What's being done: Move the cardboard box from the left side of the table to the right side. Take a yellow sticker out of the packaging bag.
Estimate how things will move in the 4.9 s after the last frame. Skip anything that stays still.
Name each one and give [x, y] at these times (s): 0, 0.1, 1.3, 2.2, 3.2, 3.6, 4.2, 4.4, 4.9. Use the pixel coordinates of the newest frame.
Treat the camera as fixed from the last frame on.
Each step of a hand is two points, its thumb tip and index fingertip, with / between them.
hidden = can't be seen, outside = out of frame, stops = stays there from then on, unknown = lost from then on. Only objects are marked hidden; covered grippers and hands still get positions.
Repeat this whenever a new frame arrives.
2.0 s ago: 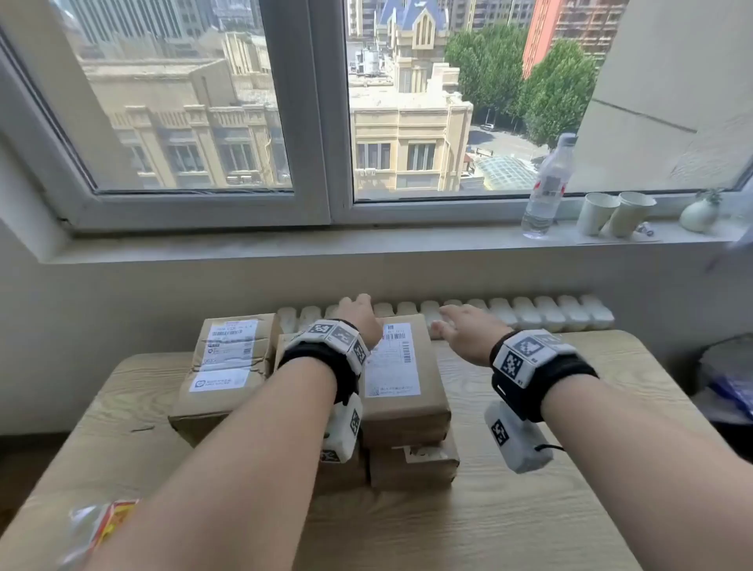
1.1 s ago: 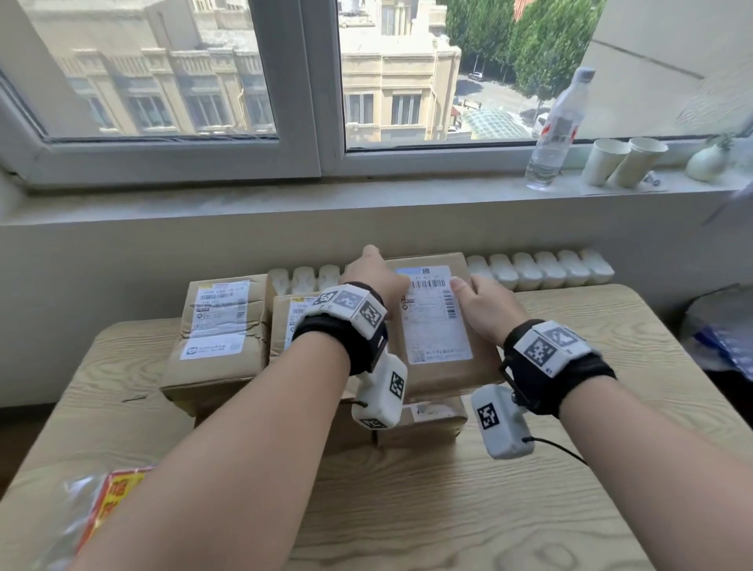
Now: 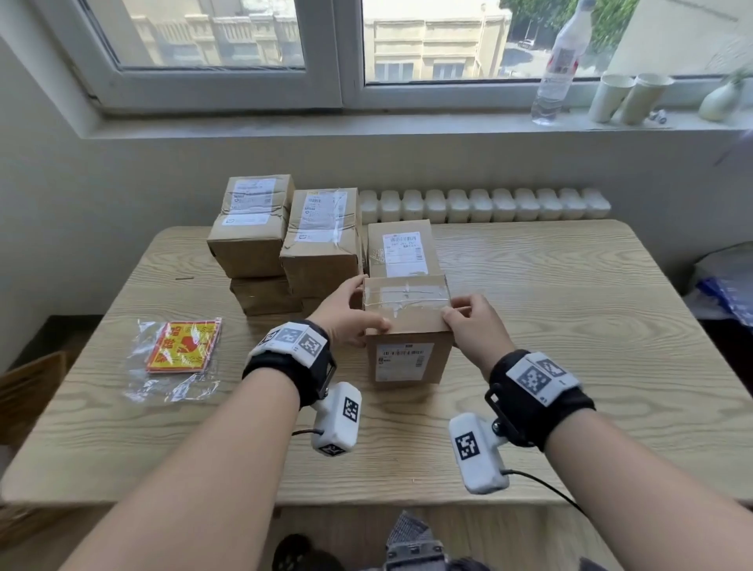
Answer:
cardboard box with shipping label: [408, 327] [405, 335] [429, 330] stops
clear plastic bag of yellow stickers: [179, 351] [179, 351] [171, 342] [282, 370] [318, 385] [315, 379] [282, 357] [277, 327] [278, 384]
left hand: [387, 323]/[367, 274] [379, 324]/[367, 285] [191, 321]/[201, 310] [217, 385]/[214, 382] [266, 372]/[258, 367] [274, 343]/[266, 357] [195, 353]/[204, 347] [170, 336]/[186, 324] [210, 378]/[210, 377]
right hand: [443, 307]/[445, 304] [442, 318]/[444, 311] [253, 323]/[245, 325] [282, 371]/[301, 362] [299, 365]/[331, 375] [286, 350]/[287, 361] [310, 341]/[299, 336] [312, 323]/[296, 321] [324, 376]/[312, 378]

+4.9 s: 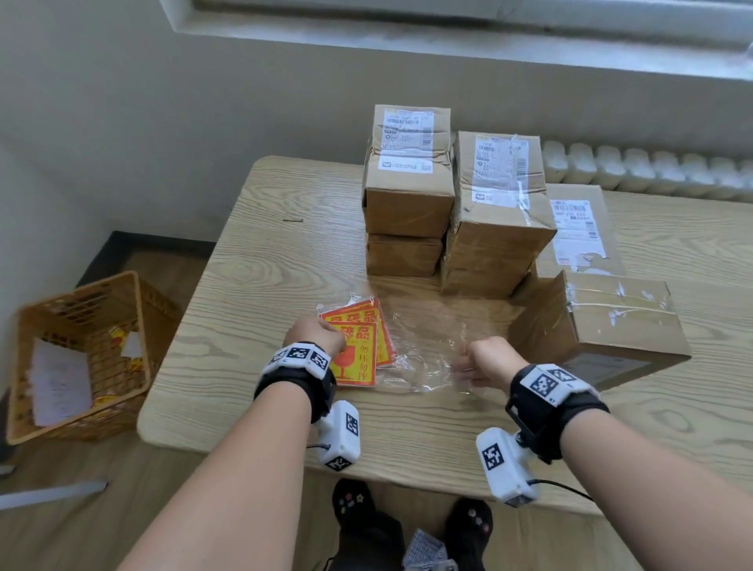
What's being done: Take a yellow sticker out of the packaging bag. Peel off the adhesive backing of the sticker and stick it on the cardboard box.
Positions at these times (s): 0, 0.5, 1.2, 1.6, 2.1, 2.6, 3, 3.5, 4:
clear plastic bag of yellow stickers: [382, 347] [392, 359] [405, 366] [414, 367] [410, 372] [424, 344] [450, 323] [462, 350] [408, 342]
yellow and red fragile sticker: [353, 353] [360, 362] [374, 362] [382, 363] [400, 364] [444, 329] [522, 254] [534, 283] [549, 246]
left hand: [342, 343]/[341, 341] [334, 340]/[337, 326] [356, 340]/[358, 332] [370, 344]/[366, 338] [360, 335]/[365, 336] [436, 293]/[443, 288] [453, 275]/[469, 249] [494, 320]/[499, 305] [430, 296]/[430, 291]
right hand: [469, 359]/[459, 361] [426, 368]/[407, 355] [400, 355]/[398, 362] [413, 363]/[414, 361] [423, 359]/[427, 364] [460, 329]/[471, 331] [541, 276]/[548, 266] [539, 281]/[542, 286] [560, 241]/[568, 236]

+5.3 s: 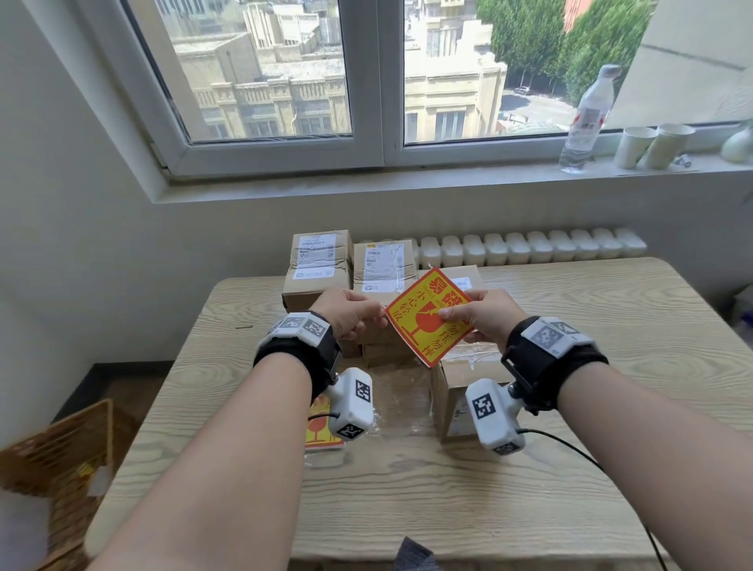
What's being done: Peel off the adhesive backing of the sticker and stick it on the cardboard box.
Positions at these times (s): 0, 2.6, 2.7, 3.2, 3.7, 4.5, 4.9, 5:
yellow and red fragile sticker: [431, 317] [351, 343] [348, 344] [345, 343] [370, 319] [444, 288] [475, 315] [478, 323]
white sticker backing paper: hidden [294, 389] [300, 372] [290, 366] hidden hidden [294, 368] [294, 368]
left hand: [381, 312]/[386, 316] [275, 391]/[279, 385] [276, 378]/[278, 368] [271, 367]/[263, 374] [335, 280]/[340, 311] [413, 291]/[410, 288] [453, 329]/[442, 318] [461, 341]/[448, 327]
right hand: [437, 312]/[444, 303] [363, 326]/[358, 332] [357, 327]/[353, 333] [350, 323]/[346, 329] [373, 291]/[370, 297] [470, 291]/[483, 291] [507, 324]/[510, 317] [509, 331]/[513, 325]

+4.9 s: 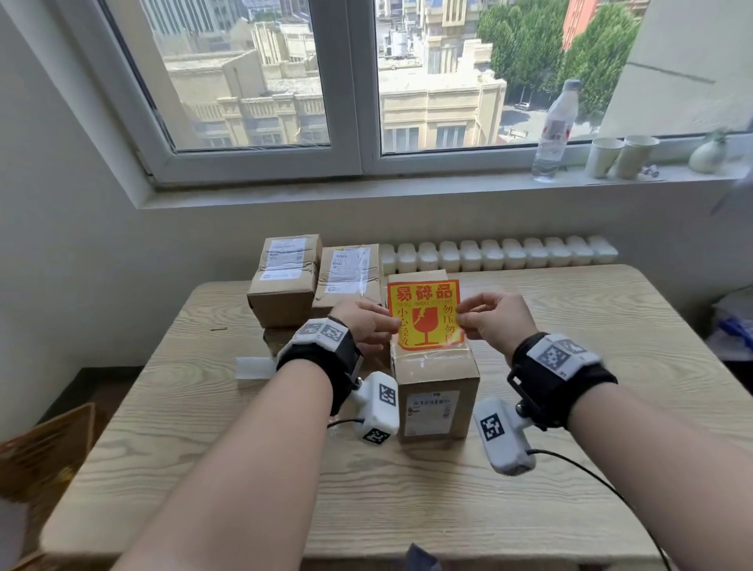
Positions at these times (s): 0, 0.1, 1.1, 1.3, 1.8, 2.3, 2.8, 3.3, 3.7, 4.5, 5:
yellow and red fragile sticker: [425, 314] [428, 322] [429, 338] [431, 346] [432, 346] [432, 349] [432, 354] [432, 355] [432, 357] [435, 359] [435, 363]
left hand: [402, 327]/[394, 317] [410, 340]/[400, 326] [399, 350]/[398, 342] [407, 359]/[404, 342] [413, 359]/[404, 337] [412, 364]/[406, 344] [410, 364]/[404, 349] [416, 367]/[406, 349] [419, 365]/[411, 336] [423, 373]/[416, 330] [435, 401]/[415, 334]
right hand: [457, 323]/[458, 316] [459, 331]/[461, 324] [461, 344]/[461, 336] [458, 351]/[460, 344] [461, 351]/[461, 343] [463, 355]/[462, 347] [459, 356]/[461, 350] [459, 358]/[459, 351] [438, 361]/[455, 332] [438, 380]/[447, 327] [452, 391]/[452, 325]

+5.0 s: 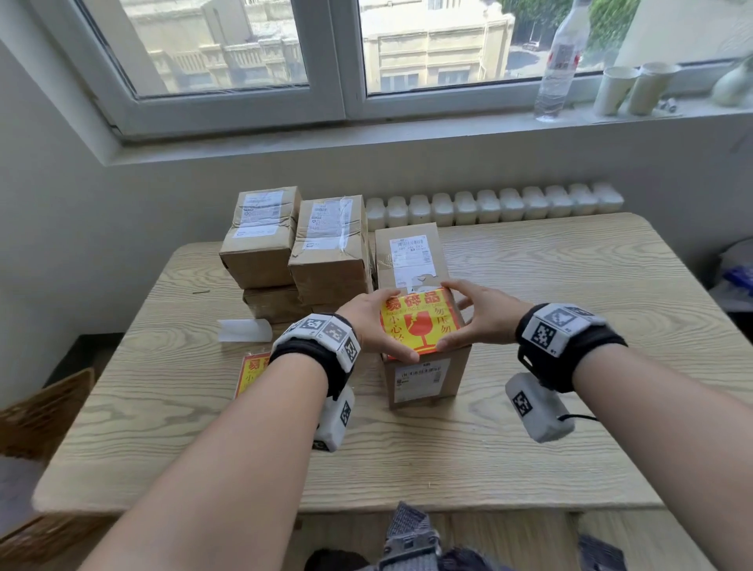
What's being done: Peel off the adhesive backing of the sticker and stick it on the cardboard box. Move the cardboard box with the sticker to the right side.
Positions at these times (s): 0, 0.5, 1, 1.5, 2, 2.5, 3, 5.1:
cardboard box with shipping label: [422, 356] [443, 340] [522, 270] [515, 255] [509, 253] [519, 242] stops
cardboard box with torn label: [411, 257] [411, 257] [411, 257] [411, 257] [411, 257] [416, 262] [434, 283] [407, 307]
yellow and red fragile sticker: [420, 320] [448, 306] [526, 238] [518, 226] [515, 218] [521, 212] stops
left hand: [417, 359]/[399, 290] [416, 321]/[396, 282] [499, 238]/[484, 228] [502, 219]/[488, 211] [469, 211]/[457, 208] [420, 259]/[393, 250] [423, 267]/[394, 259] [238, 348]/[239, 347]
right hand: [436, 349]/[438, 279] [451, 309]/[463, 302] [554, 221]/[568, 239] [552, 211]/[545, 221] [551, 179]/[554, 175] [437, 255]/[430, 249] [454, 278]/[451, 275] [336, 359]/[335, 361]

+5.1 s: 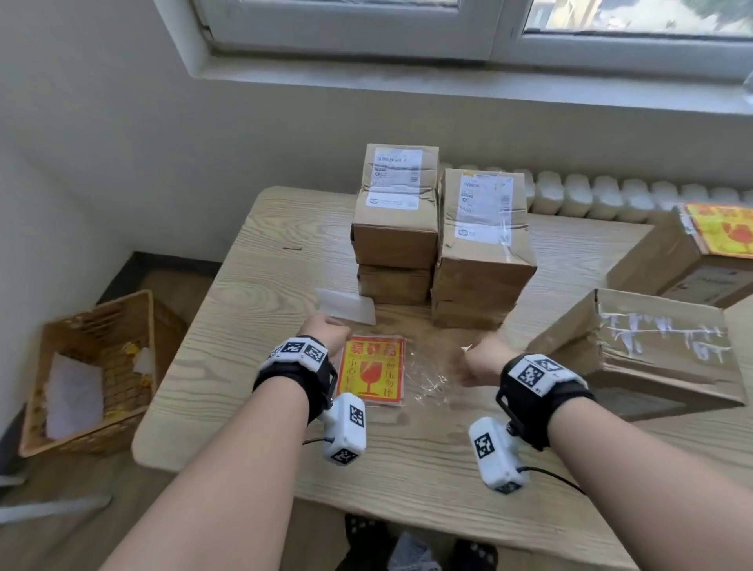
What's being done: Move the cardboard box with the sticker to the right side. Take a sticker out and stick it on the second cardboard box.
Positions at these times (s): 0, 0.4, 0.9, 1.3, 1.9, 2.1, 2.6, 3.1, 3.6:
clear plastic bag of yellow stickers: [381, 370] [382, 372] [383, 379] [374, 376] [400, 383] [417, 379] [381, 419] stops
yellow and red fragile sticker: [372, 367] [373, 371] [381, 375] [399, 371] [465, 357] [490, 352] [560, 274] [566, 274] [564, 279]
left hand: [351, 333]/[351, 333] [357, 353]/[341, 338] [359, 351]/[352, 349] [340, 352]/[339, 351] [419, 302]/[428, 300] [428, 298]/[438, 297] [480, 269]/[481, 284] [486, 298]/[488, 302] [481, 299]/[486, 305]
right hand: [456, 365]/[453, 367] [404, 376]/[407, 374] [401, 374]/[408, 379] [420, 356]/[422, 366] [479, 328]/[476, 331] [508, 316]/[504, 322] [600, 234]/[584, 255] [609, 234]/[591, 253] [603, 241]/[592, 254]

